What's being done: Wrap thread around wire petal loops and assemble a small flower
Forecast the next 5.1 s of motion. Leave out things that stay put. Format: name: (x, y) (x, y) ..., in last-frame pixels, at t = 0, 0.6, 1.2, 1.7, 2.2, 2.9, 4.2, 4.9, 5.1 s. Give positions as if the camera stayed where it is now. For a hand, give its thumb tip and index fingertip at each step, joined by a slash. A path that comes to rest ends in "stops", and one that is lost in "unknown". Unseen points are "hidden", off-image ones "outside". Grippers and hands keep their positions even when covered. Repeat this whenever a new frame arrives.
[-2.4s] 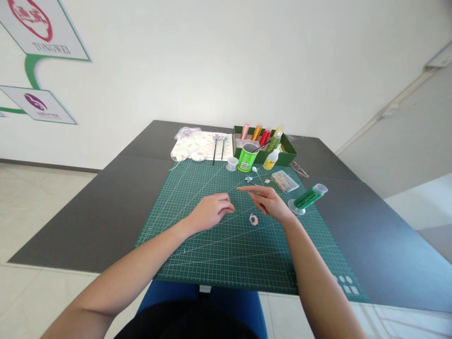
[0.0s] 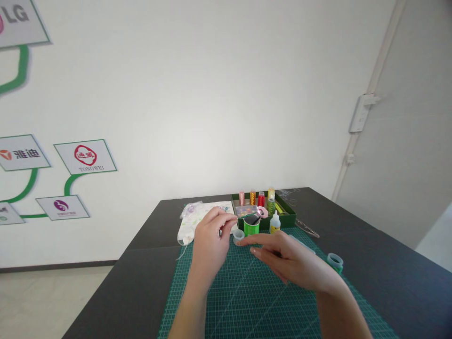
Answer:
pink flower on a green wire stem: (258, 214) (258, 221) (259, 228) (269, 239) (281, 261) (259, 220) (240, 203) (252, 215) (259, 227)
left hand: (233, 218)/(239, 221) (234, 224)/(240, 226) (235, 231)/(240, 234) (242, 233)/(248, 241) (250, 243)/(256, 254) (233, 226)/(239, 227) (222, 217)/(228, 217) (230, 221)/(237, 222) (235, 228)/(242, 233)
right hand: (249, 250)/(237, 245) (253, 254)/(243, 257) (256, 262)/(260, 281) (270, 235)/(251, 228) (268, 233)/(253, 229) (261, 230)/(246, 225) (252, 237)/(243, 226) (266, 291)/(240, 285) (272, 282)/(246, 279)

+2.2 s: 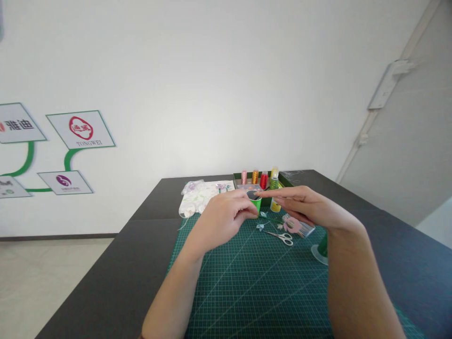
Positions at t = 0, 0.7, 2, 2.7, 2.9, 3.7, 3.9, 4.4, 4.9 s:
pink flower on a green wire stem: (285, 224) (264, 185) (244, 169) (256, 183) (263, 195) (289, 236) (293, 239) (294, 225) (273, 191)
left hand: (253, 209)/(259, 219) (236, 191)/(242, 192) (224, 183)/(230, 184) (233, 190)/(239, 191) (238, 197)/(245, 201) (257, 222)/(261, 232) (261, 225)/(263, 234) (260, 217)/(261, 225) (245, 196)/(245, 201)
right hand: (273, 199)/(256, 198) (265, 197)/(248, 195) (256, 202)/(245, 194) (270, 248)/(242, 243) (277, 240)/(249, 237) (286, 186)/(272, 180) (280, 184)/(268, 179) (265, 194)/(255, 193) (259, 205)/(249, 208)

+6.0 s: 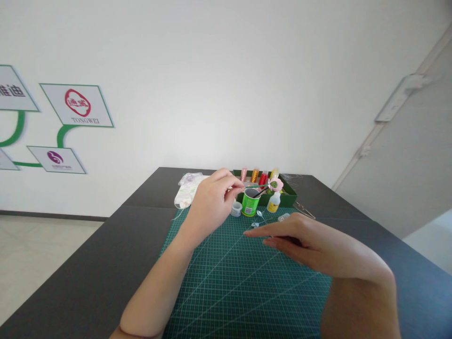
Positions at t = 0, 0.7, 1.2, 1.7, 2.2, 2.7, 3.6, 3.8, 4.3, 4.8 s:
pink flower on a green wire stem: (270, 186) (269, 197) (272, 202) (275, 208) (279, 220) (282, 223) (279, 202) (272, 188) (257, 175) (255, 172)
left hand: (238, 186)/(243, 191) (242, 192)/(245, 198) (242, 195)/(248, 202) (246, 199)/(251, 208) (251, 207)/(254, 215) (252, 209)/(256, 219) (246, 196)/(250, 200) (242, 187)/(244, 192) (230, 178)/(235, 182) (229, 176)/(234, 180)
right hand: (264, 240)/(244, 237) (277, 246)/(249, 234) (288, 240)/(259, 234) (306, 244)/(270, 242) (302, 219)/(271, 212) (285, 187)/(268, 177) (256, 193)/(245, 190) (253, 195)/(243, 195) (251, 212)/(238, 210) (252, 222)/(239, 222)

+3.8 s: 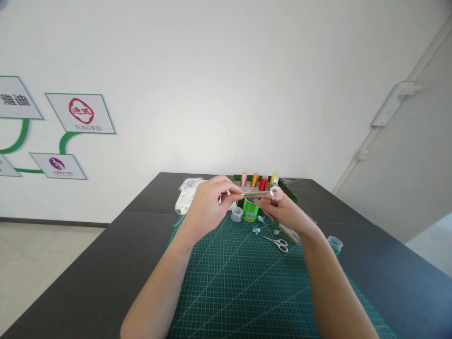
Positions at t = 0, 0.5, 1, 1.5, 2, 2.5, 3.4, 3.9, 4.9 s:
pink flower on a green wire stem: (271, 194) (257, 181) (254, 178) (259, 184) (261, 191) (268, 200) (282, 219) (275, 203) (263, 181)
left hand: (242, 194)/(244, 198) (230, 185)/(235, 188) (229, 183)/(234, 186) (233, 186)/(238, 190) (235, 188)/(239, 193) (244, 203)/(250, 211) (252, 209)/(256, 214) (246, 199)/(249, 202) (237, 187)/(241, 189)
right hand: (253, 201)/(244, 200) (251, 218)/(238, 216) (252, 228)/(239, 228) (255, 235)/(241, 235) (256, 236)/(238, 231) (275, 216)/(252, 210) (265, 194)/(253, 189) (256, 198)/(245, 198) (255, 207)/(240, 201)

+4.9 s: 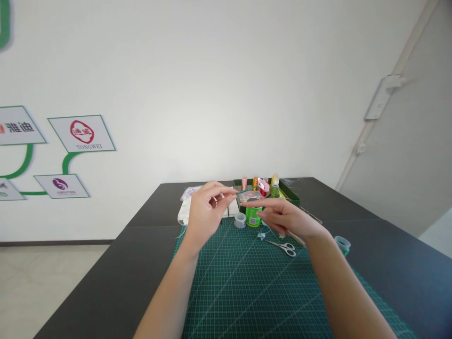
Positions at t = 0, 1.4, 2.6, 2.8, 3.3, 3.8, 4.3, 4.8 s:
pink flower on a green wire stem: (260, 187) (246, 176) (261, 186) (260, 191) (267, 200) (270, 211) (284, 231) (286, 230)
left hand: (235, 195)/(239, 197) (226, 190)/(229, 189) (232, 195)/(238, 197) (230, 196)/(238, 199) (237, 202)/(245, 206) (240, 207)/(246, 214) (252, 219)/(260, 227) (255, 218)/(260, 225)
right hand: (256, 213)/(240, 208) (278, 203)/(276, 201) (253, 215)/(241, 208) (252, 224)/(239, 219) (261, 246)/(246, 247) (281, 247)/(260, 247) (283, 208)/(263, 198) (269, 197)/(255, 192)

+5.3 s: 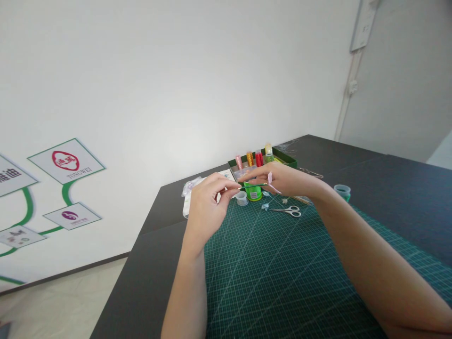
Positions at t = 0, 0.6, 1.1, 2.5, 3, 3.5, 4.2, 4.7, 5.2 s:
pink flower on a green wire stem: (269, 183) (256, 172) (252, 169) (248, 170) (255, 177) (262, 186) (273, 201) (278, 198) (275, 185)
left hand: (238, 187)/(242, 190) (227, 181)/(232, 183) (223, 180)/(228, 182) (222, 179)/(228, 181) (228, 183)/(234, 185) (230, 189)/(240, 195) (241, 196)/(250, 201) (244, 195)/(250, 200) (239, 188)/(244, 190)
right hand: (250, 183)/(239, 184) (247, 192)/(237, 198) (249, 199)/(235, 201) (256, 209)/(245, 215) (258, 222)/(244, 226) (253, 206)/(234, 200) (256, 181)/(241, 175) (255, 177)/(243, 174) (255, 181)/(242, 179)

